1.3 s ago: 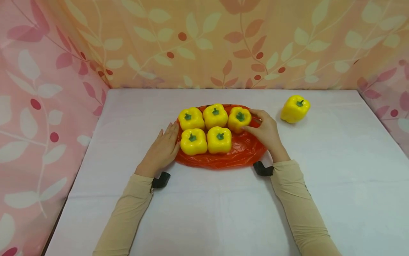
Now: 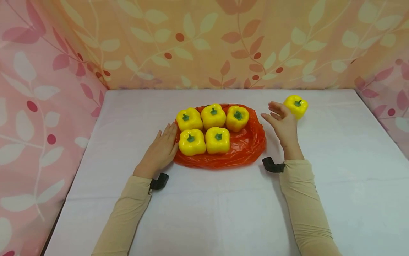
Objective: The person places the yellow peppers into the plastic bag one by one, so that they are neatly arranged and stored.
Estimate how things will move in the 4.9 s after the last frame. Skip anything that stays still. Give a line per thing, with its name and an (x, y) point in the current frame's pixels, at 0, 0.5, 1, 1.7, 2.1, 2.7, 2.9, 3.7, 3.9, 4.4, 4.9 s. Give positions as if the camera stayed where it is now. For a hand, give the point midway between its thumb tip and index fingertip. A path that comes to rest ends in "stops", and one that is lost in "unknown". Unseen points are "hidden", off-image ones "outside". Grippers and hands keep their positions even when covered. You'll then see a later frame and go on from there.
yellow bell pepper: (295, 107) (295, 107) (295, 107) (295, 107) (293, 110) (293, 110) (293, 109) (293, 105) (293, 104) (289, 104) (284, 106)
right hand: (267, 107) (283, 104) (306, 97) (304, 101) (299, 103) (297, 103) (298, 102) (298, 99) (298, 98) (293, 98) (287, 101)

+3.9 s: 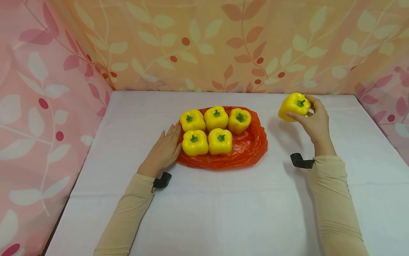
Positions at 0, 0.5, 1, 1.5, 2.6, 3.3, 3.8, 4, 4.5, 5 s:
yellow bell pepper: (294, 107) (290, 107) (285, 108) (276, 112) (255, 126) (247, 135) (245, 137) (245, 137) (245, 139) hidden
right hand: (299, 102) (295, 102) (289, 104) (279, 109) (256, 123) (248, 132) (244, 134) (244, 135) (244, 137) unknown

